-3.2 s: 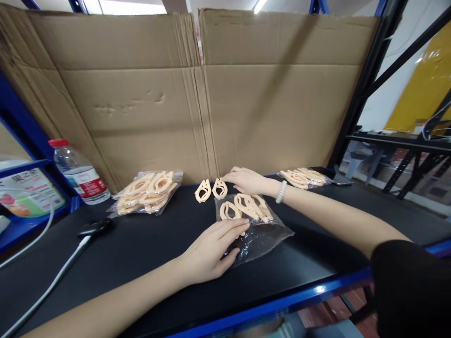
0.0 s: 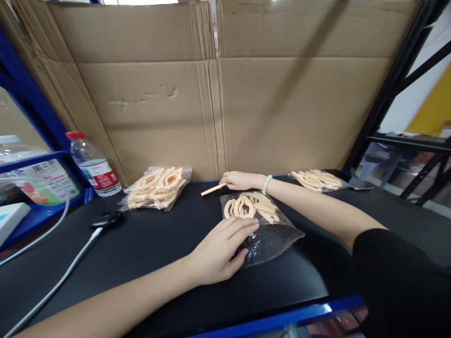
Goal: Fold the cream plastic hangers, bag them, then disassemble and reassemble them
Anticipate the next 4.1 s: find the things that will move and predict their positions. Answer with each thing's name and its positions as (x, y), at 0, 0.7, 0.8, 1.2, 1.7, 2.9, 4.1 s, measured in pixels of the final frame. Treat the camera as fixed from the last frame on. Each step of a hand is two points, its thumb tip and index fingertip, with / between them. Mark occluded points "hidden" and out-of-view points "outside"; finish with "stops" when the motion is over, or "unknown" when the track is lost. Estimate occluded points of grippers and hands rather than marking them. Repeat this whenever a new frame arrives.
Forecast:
folded cream hanger: (214, 189) (293, 245) (278, 231) (254, 207) hidden hidden hidden
clear plastic hanger bag: (259, 226) (257, 221) (256, 220) (251, 217) (255, 227) (253, 214) (250, 208)
left hand: (245, 248)/(262, 228) (245, 244)/(262, 220) (245, 244)/(263, 221) (244, 243)/(262, 224) (226, 248)/(236, 252) (235, 246)/(239, 241) (205, 185)/(211, 192)
right hand: (226, 185)/(221, 188) (312, 273)/(291, 272) (284, 257)/(275, 258) (270, 231)/(259, 227) (293, 237)/(292, 235) (290, 238)/(278, 221) (268, 171)/(261, 174)

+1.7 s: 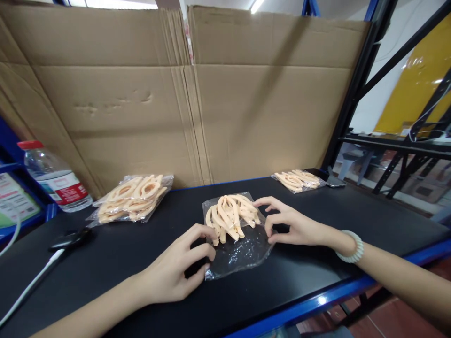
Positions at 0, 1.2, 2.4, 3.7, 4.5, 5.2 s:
clear plastic hanger bag: (236, 233) (235, 220) (229, 214) (131, 187) stops
clear plastic hanger bag: (299, 180) (299, 180) (299, 180) (299, 180) (271, 193) (245, 215)
left hand: (203, 260)/(212, 263) (214, 256)/(217, 250) (179, 194)/(185, 201) (172, 175)/(175, 174) (254, 191)/(252, 187) (216, 200)/(213, 200)
right hand: (271, 241)/(270, 238) (269, 242)/(258, 225) (243, 176)/(237, 179) (226, 186)/(226, 189) unknown

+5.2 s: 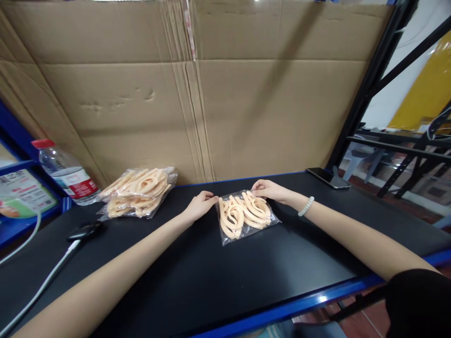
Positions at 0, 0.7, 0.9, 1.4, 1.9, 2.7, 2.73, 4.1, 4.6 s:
clear plastic hanger bag: (245, 215) (232, 197) (225, 183) (229, 212) (232, 225) (235, 219) (235, 218) (232, 179) (189, 156)
left hand: (218, 199)/(215, 198) (209, 181)/(207, 178) (206, 185)/(209, 177) (207, 233)/(216, 209) (210, 230)/(214, 233) (208, 206)/(205, 219) (210, 204)/(207, 216) (227, 149)/(225, 156) (179, 128)/(179, 132)
right hand: (252, 194)/(253, 193) (247, 179)/(247, 172) (246, 178)/(247, 175) (257, 218)/(243, 199) (273, 210)/(264, 224) (261, 212)/(253, 208) (262, 211)/(254, 207) (260, 199)/(256, 193) (261, 194)/(256, 193)

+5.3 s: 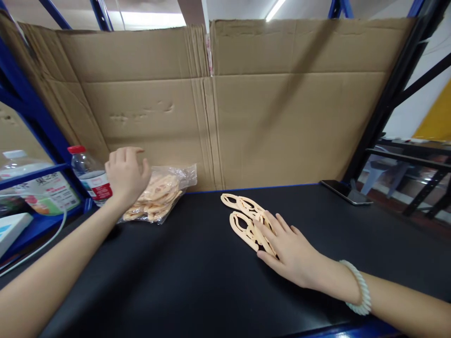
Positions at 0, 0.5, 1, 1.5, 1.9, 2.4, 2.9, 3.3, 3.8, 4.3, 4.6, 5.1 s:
bunch of folded cream hangers: (249, 220) (236, 206) (234, 196) stops
cream folding hanger body: (269, 227) (256, 218) (263, 209) (247, 211) (244, 242) (226, 233) (248, 255) (234, 274) (230, 287) (231, 288) (226, 253) (230, 243)
small cream hanger end piece: hidden hidden hidden hidden hidden hidden (276, 217) (274, 226) (270, 248) (282, 263) (280, 205) (272, 223)
left hand: (154, 161)/(154, 160) (255, 241)/(257, 208) (249, 204)/(250, 195) (232, 216)/(244, 200) (241, 244)/(245, 226) (216, 222)/(219, 218) (243, 262)/(256, 243) (248, 246)/(252, 247) (250, 254)/(247, 272) (253, 254)/(246, 273) (244, 226)/(246, 239) (224, 211)/(237, 212)
right hand: (261, 252)/(254, 222) (259, 224)/(251, 209) (271, 214)/(271, 210) (268, 204)/(262, 213) (255, 229)/(261, 239) (258, 228)/(262, 232) (258, 232)/(261, 230) (255, 240)/(254, 242) (258, 248)/(255, 261) (261, 261)/(257, 270) (267, 220)/(266, 224) (275, 235)/(268, 206)

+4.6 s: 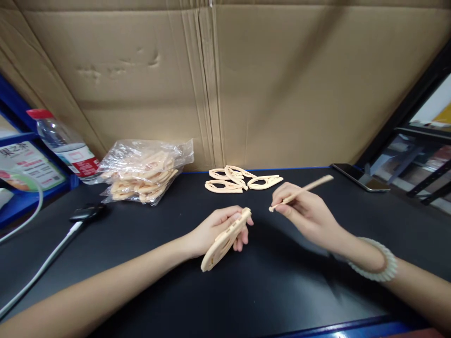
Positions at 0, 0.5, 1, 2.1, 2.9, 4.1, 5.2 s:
cream folding hanger body: (225, 240) (230, 228) (229, 232) (237, 229) (227, 219) (234, 226) (232, 241)
small cream hanger end piece: (301, 192) (279, 209) (275, 203) stops
curved cream hanger arm: hidden hidden hidden (275, 215) (287, 216) (266, 207) (266, 207)
cream hanger hook: hidden (234, 227) (232, 229) (243, 223) (236, 215) (242, 225) (233, 265)
left hand: (249, 214)/(250, 227) (224, 194)/(239, 195) (214, 189)/(241, 198) (241, 220)/(239, 225) (233, 205)/(231, 216) (242, 216)/(240, 214) (238, 224)/(247, 216)
right hand: (278, 207)/(276, 213) (281, 221)/(273, 189) (248, 260)/(240, 259) (264, 234)/(259, 241) (269, 236)/(268, 248) (272, 244)/(245, 237) (261, 218)/(256, 219)

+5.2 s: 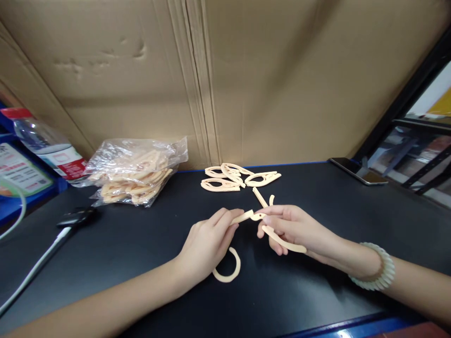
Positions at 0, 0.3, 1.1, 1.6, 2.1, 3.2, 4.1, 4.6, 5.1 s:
cream folding hanger body: (229, 242) (236, 242) (213, 245) (220, 228) (231, 250) (215, 230) (226, 207) stops
small cream hanger end piece: (280, 238) (285, 256) (283, 196) (278, 211) (279, 211) (279, 211) (279, 211) (281, 207) (275, 197)
cream hanger hook: (230, 268) (230, 262) (227, 247) (236, 221) (259, 235) (268, 234) (246, 212) stops
left hand: (235, 225)/(245, 215) (235, 236)/(246, 229) (228, 204)/(225, 216) (220, 198)/(213, 206) (231, 214)/(223, 201) (248, 258)/(245, 268) (231, 230)/(241, 231) (230, 234)/(241, 236) (230, 235)/(240, 237)
right hand: (259, 217)/(254, 219) (255, 230)/(254, 247) (283, 198)/(273, 199) (284, 211)/(268, 209) (259, 272)/(255, 256) (261, 243)/(261, 244) (285, 241)/(272, 218) (277, 217)/(276, 213) (272, 222)/(265, 216)

